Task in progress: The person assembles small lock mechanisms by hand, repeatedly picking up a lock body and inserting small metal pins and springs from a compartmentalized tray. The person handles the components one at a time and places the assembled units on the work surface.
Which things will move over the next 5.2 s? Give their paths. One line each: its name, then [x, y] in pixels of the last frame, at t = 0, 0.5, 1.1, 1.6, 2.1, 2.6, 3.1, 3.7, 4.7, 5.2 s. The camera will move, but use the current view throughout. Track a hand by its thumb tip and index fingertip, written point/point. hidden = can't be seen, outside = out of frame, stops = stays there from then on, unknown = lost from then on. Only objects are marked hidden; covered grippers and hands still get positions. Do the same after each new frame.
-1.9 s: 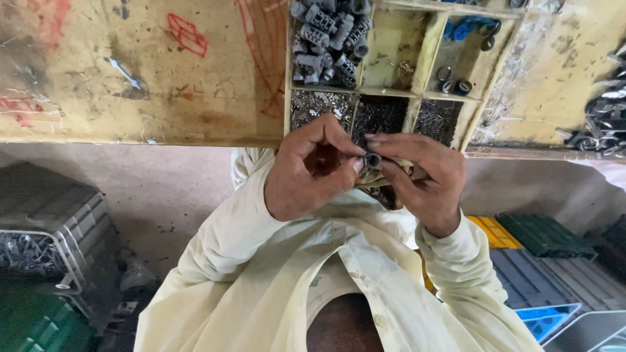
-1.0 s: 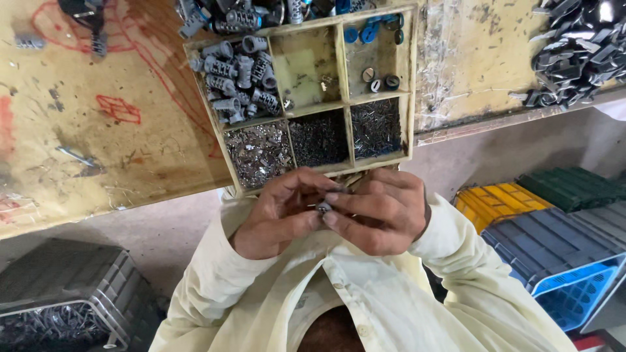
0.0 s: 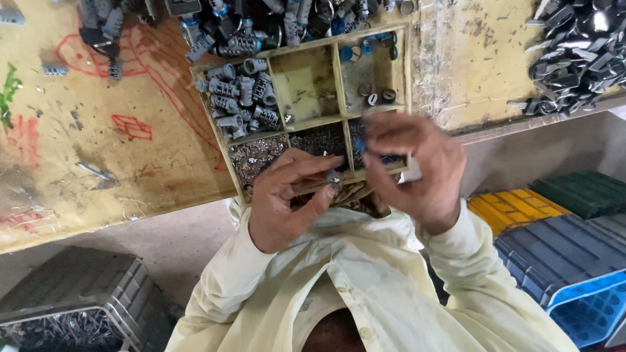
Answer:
grey lock cylinder: [333, 177] [329, 176] [343, 220] [327, 197] [341, 200] [307, 204] [316, 214] [420, 68] stops
blue lock cap: [359, 145] [346, 177] [344, 224] [330, 199] [345, 201] [316, 202] [324, 214] [420, 76] stops
black-headed keys on a ring: hidden hidden hidden [514, 79] [388, 183] [331, 197] [328, 213] [421, 93] stops
tiny metal lock insert: hidden hidden hidden hidden hidden hidden hidden hidden [264, 181] [324, 184]
left hand: [329, 191]/[336, 163] [326, 193]/[331, 169] [336, 236]/[338, 213] [324, 208]/[326, 188] [334, 210]/[342, 190] [307, 212]/[310, 196] [314, 225]/[319, 207] [263, 186]/[259, 177] [259, 192]/[252, 180] [310, 192]/[314, 178]
right hand: [360, 147]/[376, 143] [345, 187]/[353, 170] [351, 224]/[350, 216] [501, 86]/[518, 70] [389, 193]/[400, 181] [338, 207]/[337, 203] [334, 219]/[329, 210] [361, 130]/[360, 128] [324, 169]/[323, 166] [340, 182]/[340, 175]

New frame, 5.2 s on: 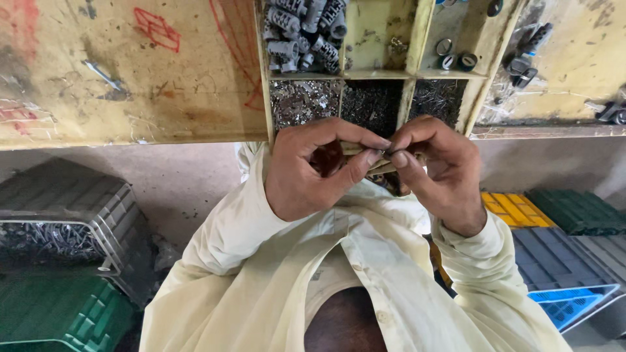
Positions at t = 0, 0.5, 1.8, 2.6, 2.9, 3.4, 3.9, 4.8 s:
tiny metal lock insert: [382, 153] [385, 149] [382, 160] [411, 147] [392, 154] [284, 160] [268, 154] [337, 208]
left hand: [370, 158]/[379, 142] [367, 158]/[377, 137] [369, 171]/[376, 158] [391, 153]/[403, 149] [380, 163]/[381, 156] [286, 171]/[284, 154] [257, 165]/[263, 152] [329, 216]/[329, 200]
right hand: [397, 154]/[399, 146] [400, 153]/[394, 151] [443, 132]/[453, 125] [416, 152]/[437, 154] [408, 150]/[409, 156] [312, 173]/[294, 169] [289, 122]/[289, 99] [368, 189]/[364, 160]

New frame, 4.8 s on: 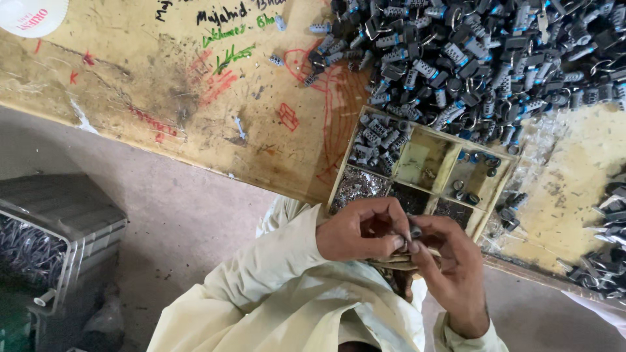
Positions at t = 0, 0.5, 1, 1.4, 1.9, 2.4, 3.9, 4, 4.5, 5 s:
grey lock cylinder: [415, 232] [413, 235] [409, 233] [405, 230] [428, 241] [416, 228] [424, 232] [426, 230] [436, 228] [423, 254]
blue lock cap: hidden hidden hidden hidden hidden hidden [433, 231] [431, 230] [436, 232] [423, 260]
left hand: [398, 244]/[401, 234] [401, 237]/[398, 226] [400, 235]/[396, 225] [395, 235]/[389, 223] [416, 248]/[426, 231] [406, 244]/[419, 229] [417, 238]/[432, 227] [416, 234]/[432, 227] [423, 238]/[440, 220] [411, 263]/[433, 249]
right hand: [416, 246]/[419, 224] [414, 239]/[425, 224] [412, 237]/[416, 223] [412, 230]/[420, 223] [418, 238]/[440, 236] [494, 166]/[504, 157] [440, 241]/[452, 227] [440, 242]/[454, 228] [440, 241]/[450, 230] [430, 265]/[432, 245]

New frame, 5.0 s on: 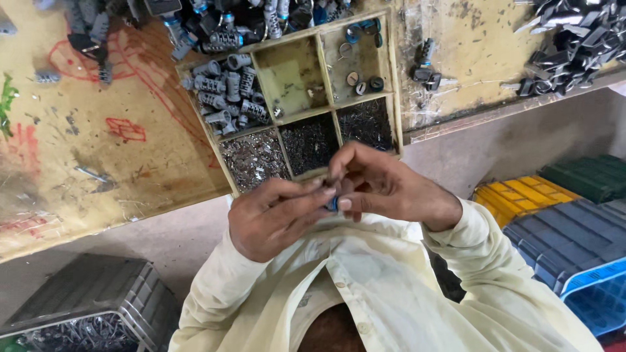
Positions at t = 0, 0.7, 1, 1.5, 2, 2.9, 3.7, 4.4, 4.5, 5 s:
grey lock cylinder: [428, 48] [433, 44] [299, 142] [300, 187] [297, 164] hidden hidden hidden hidden hidden
blue lock cap: [425, 61] [433, 55] [312, 151] [311, 186] [301, 175] hidden hidden hidden hidden hidden
black-headed keys on a ring: [426, 78] [439, 77] [344, 169] [331, 191] [312, 187] hidden hidden hidden hidden hidden
grey lock cylinder: [327, 199] [342, 187] [345, 190] [319, 205] [293, 195] hidden hidden hidden hidden hidden
blue lock cap: [333, 203] [348, 187] [350, 191] [322, 202] [303, 194] hidden hidden hidden hidden hidden
tiny metal lock insert: hidden hidden hidden hidden hidden [266, 184] [290, 176] [322, 181] [322, 183] [316, 182]
left hand: [324, 214]/[328, 193] [342, 200]/[344, 174] [341, 201]/[349, 179] [314, 211]/[322, 196] [299, 205]/[288, 196] [259, 190]/[254, 183] [284, 182]/[278, 172] [307, 190]/[311, 177] [310, 192]/[312, 179] [303, 193]/[305, 179]
right hand: [343, 203]/[338, 176] [450, 88]/[465, 80] [366, 186]/[375, 160] [337, 208]/[354, 200] [315, 206]/[319, 178] [312, 169]/[311, 155] [314, 175]/[310, 164] [333, 189]/[331, 179] [332, 187]/[332, 180] [328, 184]/[326, 172]

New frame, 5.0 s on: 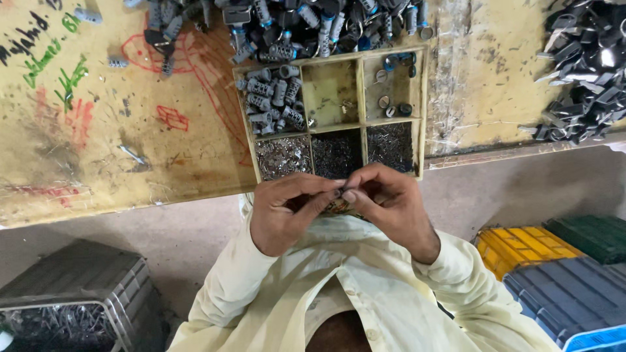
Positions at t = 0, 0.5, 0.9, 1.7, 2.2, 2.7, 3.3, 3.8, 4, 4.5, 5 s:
tiny metal lock insert: [341, 191] [353, 218] [352, 187] [371, 191] [376, 185] [359, 187] [284, 205] [295, 188] [295, 182] [340, 186] [336, 186]
left hand: [329, 198]/[334, 185] [342, 226]/[345, 213] [344, 193]/[346, 188] [364, 193]/[365, 191] [365, 188]/[372, 186] [353, 191]/[355, 192] [287, 214]/[279, 203] [289, 196]/[292, 189] [291, 192]/[288, 181] [323, 194]/[328, 184] [323, 190]/[334, 184]
right hand: [351, 195]/[351, 184] [359, 219]/[365, 211] [384, 157]/[392, 152] [389, 179]/[394, 172] [383, 190]/[395, 185] [360, 193]/[373, 190] [289, 208]/[283, 204] [318, 183]/[318, 177] [350, 180]/[347, 172] [355, 187]/[376, 168] [348, 191]/[372, 170]

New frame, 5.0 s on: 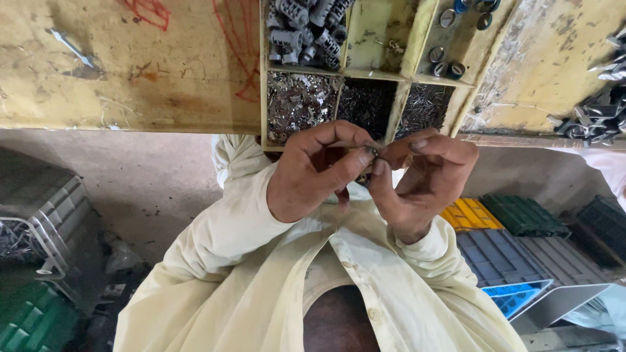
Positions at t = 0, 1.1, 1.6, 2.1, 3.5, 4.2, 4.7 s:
grey lock cylinder: hidden hidden hidden [366, 154] [381, 144] [384, 172] [398, 189]
blue lock cap: hidden hidden hidden hidden [449, 62] [386, 176] [402, 193]
tiny metal lock insert: [374, 154] [341, 153] [287, 123] [353, 154] hidden hidden hidden
left hand: [362, 157]/[372, 149] [338, 173]/[329, 154] [274, 132]/[272, 119] [337, 167]/[334, 156] [363, 169]/[379, 124] [374, 186]/[396, 162] [393, 201]/[410, 179]
right hand: [381, 160]/[427, 145] [352, 157]/[359, 151] [332, 65]/[342, 46] [369, 152]/[377, 134] [455, 72]/[465, 65] [393, 176]/[397, 166] [541, 152]/[558, 143]

